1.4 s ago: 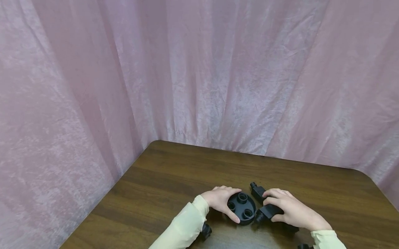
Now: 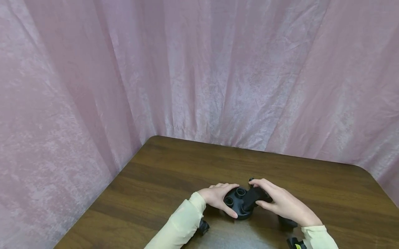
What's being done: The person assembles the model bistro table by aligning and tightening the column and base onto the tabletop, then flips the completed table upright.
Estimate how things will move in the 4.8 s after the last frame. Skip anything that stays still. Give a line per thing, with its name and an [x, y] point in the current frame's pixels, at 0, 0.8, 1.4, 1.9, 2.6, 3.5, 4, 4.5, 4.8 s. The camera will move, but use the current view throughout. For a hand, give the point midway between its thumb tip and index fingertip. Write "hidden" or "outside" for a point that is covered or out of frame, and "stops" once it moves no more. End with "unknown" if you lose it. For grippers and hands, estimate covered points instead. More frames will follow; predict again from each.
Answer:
black square leg with threaded tip: [254, 197] [249, 201] [249, 204] [249, 204] [248, 203] [249, 201] [250, 202] stops

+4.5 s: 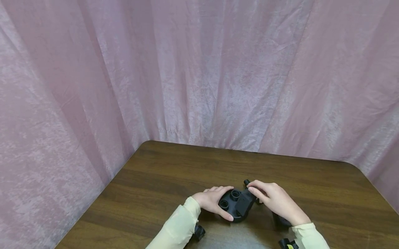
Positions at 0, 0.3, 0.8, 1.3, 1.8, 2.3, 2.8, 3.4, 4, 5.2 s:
right hand: [245, 189] [251, 193] [254, 198] [247, 201] [247, 202] [242, 206] [241, 203] [235, 200] [230, 197] [241, 189]

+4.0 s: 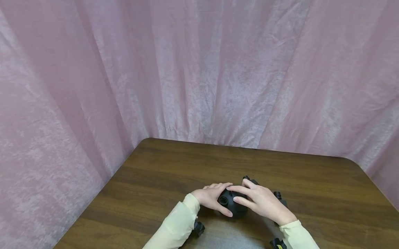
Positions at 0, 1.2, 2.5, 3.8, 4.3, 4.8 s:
black square leg with threaded tip: [281, 204] [281, 204] [281, 204] [281, 204] [270, 205] [269, 199]
right hand: [229, 194] [240, 186] [247, 200] [268, 188] [269, 199] [269, 195]

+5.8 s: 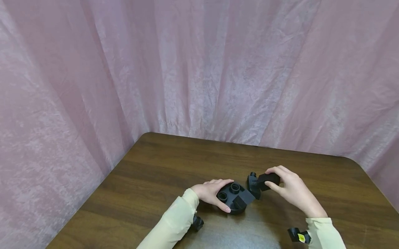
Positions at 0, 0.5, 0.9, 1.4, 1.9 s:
black square leg with threaded tip: [267, 182] [247, 185] [246, 186] [241, 182] [239, 181]
right hand: [263, 178] [247, 183] [246, 185] [238, 176] [237, 171]

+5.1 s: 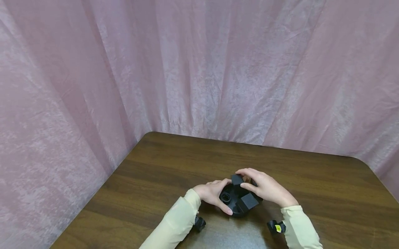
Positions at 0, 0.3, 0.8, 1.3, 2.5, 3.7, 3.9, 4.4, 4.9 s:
round black disc with three sockets: [235, 200] [235, 200] [235, 200] [235, 201] [235, 203] [236, 209] [235, 208] [234, 201] [235, 195]
black square leg with threaded tip: [247, 203] [247, 203] [247, 203] [247, 203] [246, 207] [248, 210] [248, 210] [248, 199] [248, 190]
black square leg with threaded tip: [237, 184] [237, 184] [239, 182] [241, 182] [242, 186] [239, 189] [238, 188] [234, 182] [231, 176]
black square leg with threaded tip: [256, 194] [256, 194] [256, 194] [256, 194] [256, 194] [256, 194] [259, 188] [263, 188] [269, 178]
left hand: [231, 195] [231, 195] [231, 195] [231, 195] [231, 197] [223, 202] [222, 202] [220, 199] [220, 195]

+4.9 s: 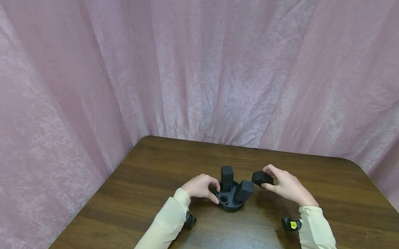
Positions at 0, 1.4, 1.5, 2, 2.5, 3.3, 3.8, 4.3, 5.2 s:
round black disc with three sockets: [231, 197] [238, 197] stops
black square leg with threaded tip: [244, 192] hidden hidden [251, 175] [251, 175] [251, 175] [251, 175] [251, 175] hidden
black square leg with threaded tip: [263, 179] [243, 189] [243, 190] [244, 194] [244, 195] [245, 195] [244, 195] [242, 194] [242, 192]
left hand: [217, 197] [224, 198] stops
right hand: [259, 179] [239, 184] [239, 186] [239, 190] [240, 191] [241, 192] [240, 193] [232, 187] [235, 184]

